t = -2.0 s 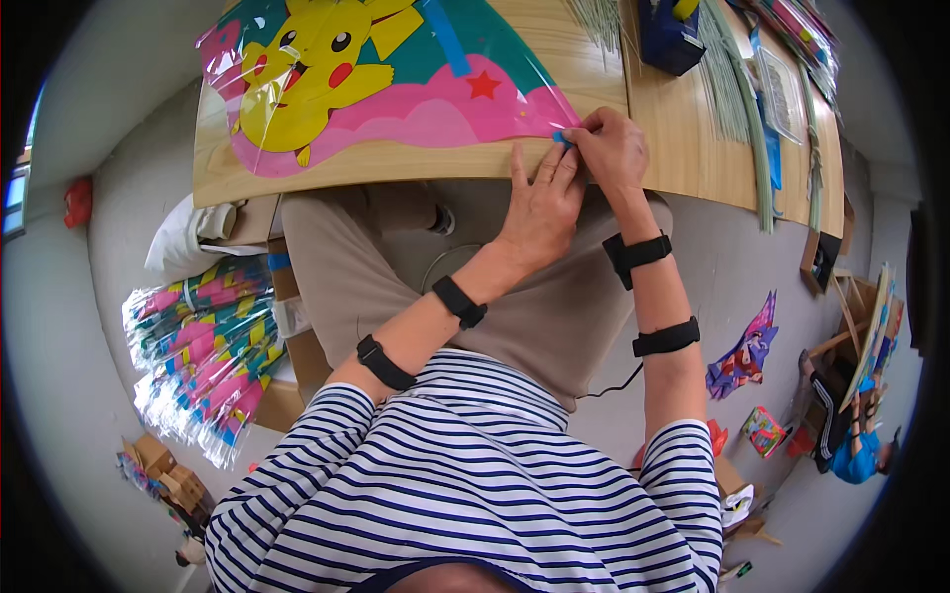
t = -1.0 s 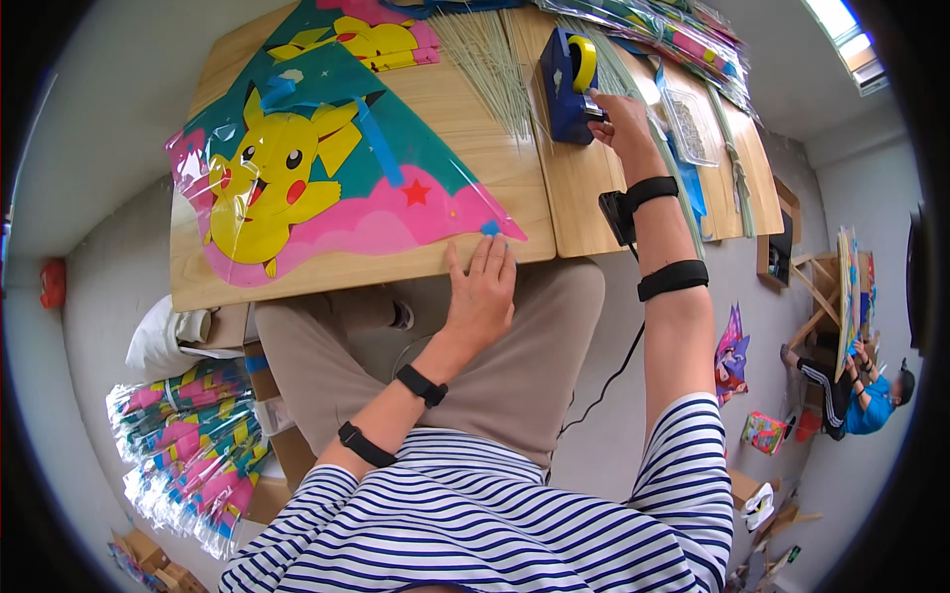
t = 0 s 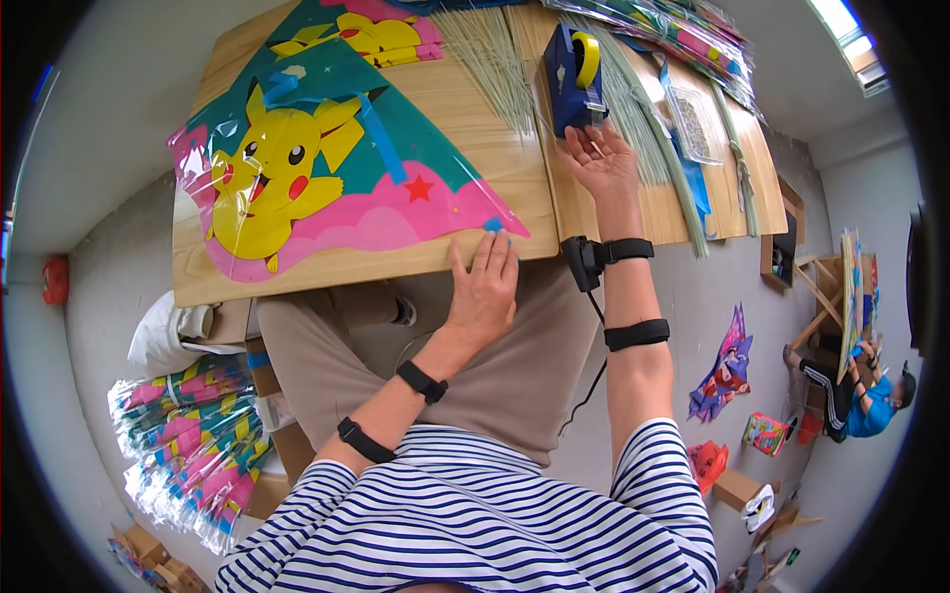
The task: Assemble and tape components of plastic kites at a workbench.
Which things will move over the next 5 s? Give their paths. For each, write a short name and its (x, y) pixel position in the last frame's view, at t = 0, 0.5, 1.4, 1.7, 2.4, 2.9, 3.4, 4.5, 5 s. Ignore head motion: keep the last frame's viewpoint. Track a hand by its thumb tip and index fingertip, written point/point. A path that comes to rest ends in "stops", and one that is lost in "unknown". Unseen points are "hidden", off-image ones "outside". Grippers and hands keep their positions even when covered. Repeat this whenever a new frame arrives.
Pikachu plastic kite: (304, 170) (304, 170) (304, 170) (304, 170) (304, 170) (304, 170) (304, 170) (310, 169) (339, 160)
blue ribbon tail: (493, 224) (492, 225) (472, 238) (459, 239) (449, 241) (450, 236) (453, 234) (475, 256) (515, 239)
left hand: (504, 293)/(510, 247) (505, 291)/(511, 249) (513, 288)/(515, 248) (509, 282)/(514, 245) (514, 283)/(518, 247) (518, 283)/(518, 249) (518, 283)/(517, 251) (471, 275)/(475, 230) (316, 175)/(305, 148)
right hand: (603, 123)/(592, 130) (591, 122)/(589, 124) (562, 157)/(565, 157) (501, 192)/(504, 192) (494, 200)/(489, 201) (494, 201)/(488, 202) (487, 172)/(487, 157) (517, 208)/(527, 200) (572, 159)/(575, 159)

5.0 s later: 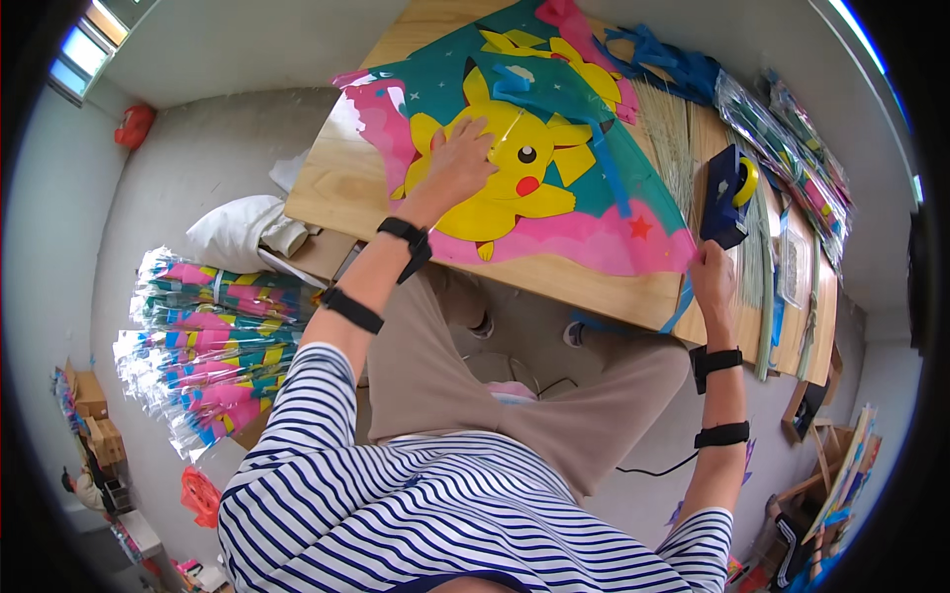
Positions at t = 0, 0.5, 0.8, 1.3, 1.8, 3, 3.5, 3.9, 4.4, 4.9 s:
Pikachu plastic kite: (512, 166) (522, 168) (573, 177) (575, 175) (562, 182) (579, 172) stops
blue ribbon tail: (680, 307) (687, 312) (718, 299) (566, 255) stops
blue ribbon tail: (609, 163) (609, 163) (551, 152) (593, 309) (443, 326) (465, 335) (448, 301) (429, 299) (419, 269) (431, 234)
left hand: (491, 169)/(490, 139) (485, 136)/(483, 121) (468, 224)/(468, 205) (571, 348)/(576, 339) (469, 311)/(474, 299) (459, 364)/(463, 351) (454, 308)/(475, 275) (459, 280)/(464, 275) (442, 268)/(446, 241) (451, 266)/(458, 245)
right hand: (700, 258)/(702, 258) (717, 263)/(720, 263) (796, 189)/(795, 192) (586, 212)/(598, 197) (526, 231)/(538, 197) (506, 272)/(486, 274) (486, 306)/(471, 311) (471, 322)/(465, 326) (446, 281)/(436, 283) (444, 280)/(431, 277)

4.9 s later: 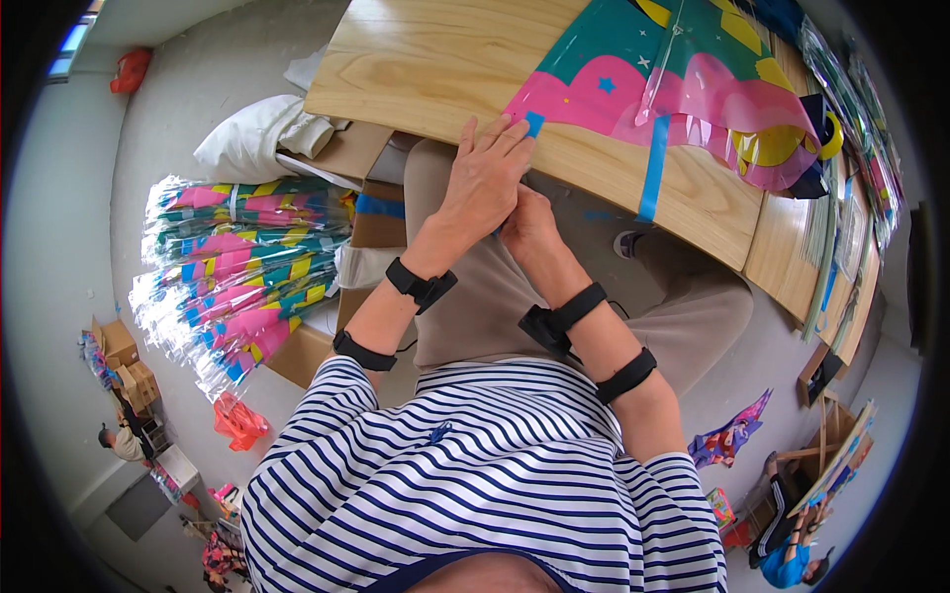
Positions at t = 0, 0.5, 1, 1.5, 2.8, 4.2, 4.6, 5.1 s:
left hand: (518, 164)/(528, 140) (518, 167)/(528, 138) (507, 170)/(521, 140) (497, 168)/(512, 138) (498, 169)/(514, 140) (514, 171)/(527, 138) stops
right hand: (506, 178)/(489, 174) (503, 179)/(487, 174) (583, 219)/(582, 217) (823, 166)/(819, 171) (806, 184)/(800, 183) (601, 108)/(609, 105) (548, 107)/(548, 102) (548, 101)/(546, 101)

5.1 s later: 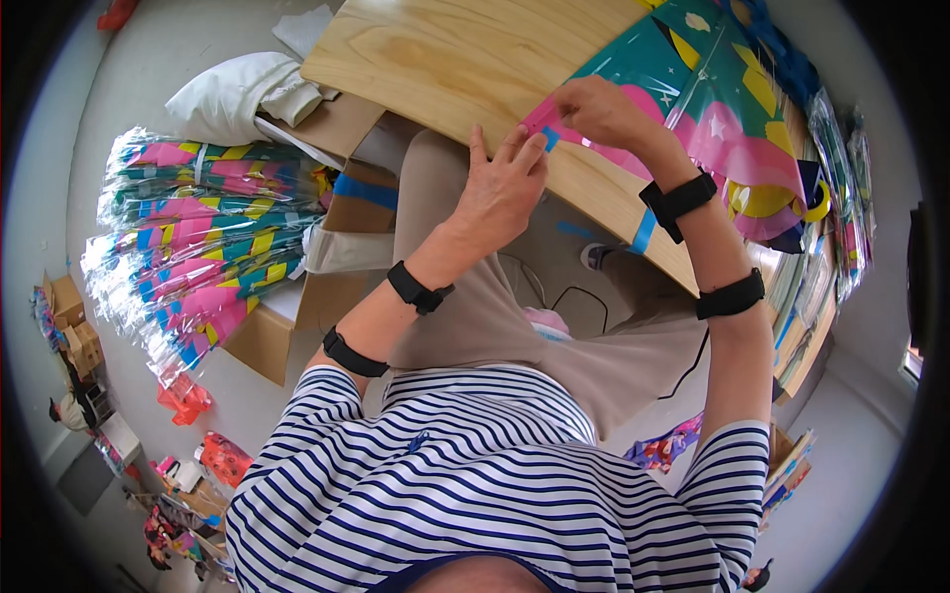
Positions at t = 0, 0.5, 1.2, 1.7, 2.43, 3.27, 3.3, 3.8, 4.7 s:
blue ribbon tail: (549, 139) (548, 139) (547, 137) (546, 138) (541, 137) (520, 168) (522, 167) (520, 195) (520, 195)
left hand: (523, 185)/(539, 155) (521, 186)/(539, 157) (522, 187)/(538, 159) (526, 191)/(542, 154) (525, 193)/(541, 153) (527, 182)/(546, 149) (527, 180)/(545, 146) (569, 141)/(569, 111) (584, 91)/(574, 69)
right hand: (565, 115)/(562, 114) (556, 118)/(553, 114) (557, 120)/(553, 116) (559, 122)/(562, 115) (555, 123)/(576, 115) (536, 231)/(547, 231) (536, 237)/(547, 236) (680, 194)/(689, 197) (669, 178)/(691, 177)

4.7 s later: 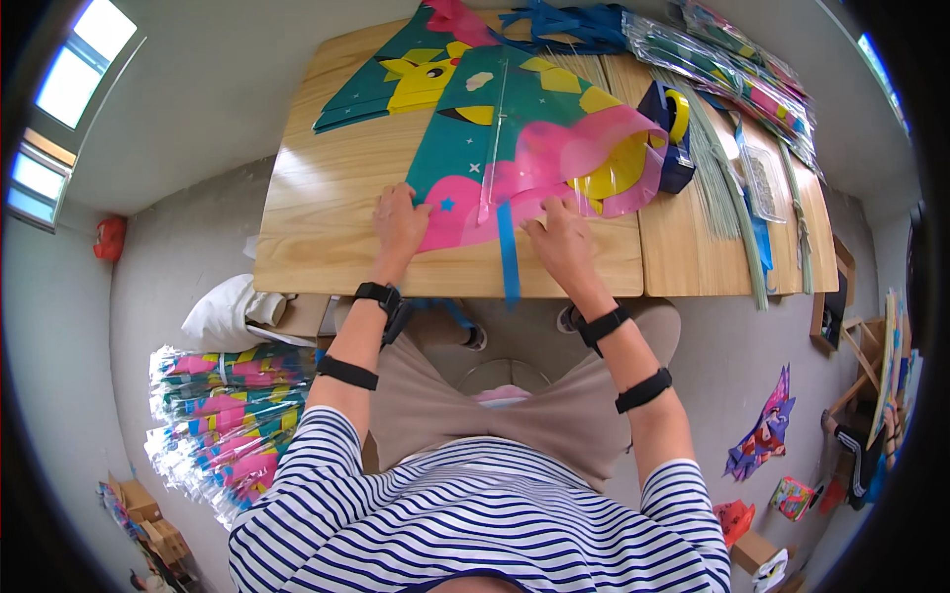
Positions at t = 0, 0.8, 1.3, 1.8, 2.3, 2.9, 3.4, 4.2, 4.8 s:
Pikachu plastic kite: (512, 148) (511, 149) (518, 151) (466, 166) (472, 170) (488, 161) stops
blue ribbon tail: (508, 255) (508, 255) (627, 266) (683, 280) (670, 274) (663, 246) stops
blue ribbon tail: (442, 308) (442, 308) (442, 308) (344, 291) (321, 272) (309, 237) stops
left hand: (434, 205)/(416, 194) (409, 205)/(393, 201) (391, 196)/(386, 193) (287, 130)/(284, 126) (303, 116)/(302, 111) (488, 232)/(476, 189) (479, 249)/(471, 207) (493, 240)/(496, 219) (488, 303)/(493, 277)
right hand: (525, 222)/(545, 206) (497, 184)/(502, 178) (666, 114)/(659, 112) (719, 129)/(719, 131) (675, 128)/(680, 124) (523, 224)/(532, 183) (522, 239)/(539, 198) (495, 173)/(491, 143) (496, 168)/(493, 138)

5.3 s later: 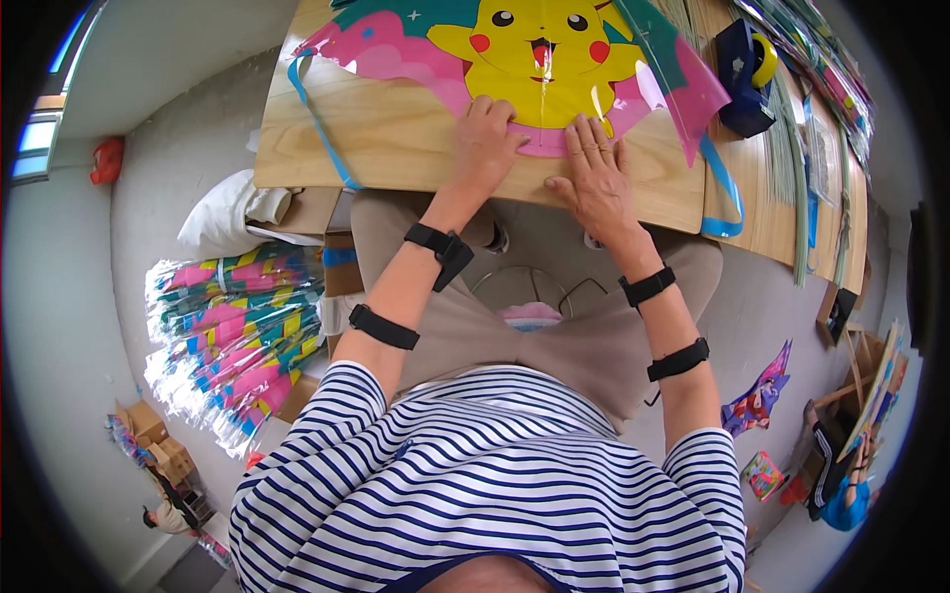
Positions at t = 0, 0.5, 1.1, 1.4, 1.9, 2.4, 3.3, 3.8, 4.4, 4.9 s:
long blue ribbon strip: hidden hidden hidden hidden (809, 207) (809, 207) (843, 226) (721, 199) (651, 227) (591, 199)
left hand: (524, 135)/(515, 117) (537, 134)/(539, 124) (534, 129)/(539, 120) (532, 114)/(536, 106) (502, 163)/(509, 145) (489, 165)/(499, 143) (488, 162)/(502, 142) (569, 205)/(607, 221) (492, 346)/(500, 334) (519, 278)/(539, 241)
right hand: (548, 177)/(570, 127) (525, 202)/(542, 154) (523, 206)/(538, 157) (520, 207)/(538, 157) (511, 201)/(534, 154) (691, 182)/(699, 183) (879, 256)/(874, 256) (581, 262)/(588, 264) (678, 203)/(649, 204) (592, 247)/(584, 248)

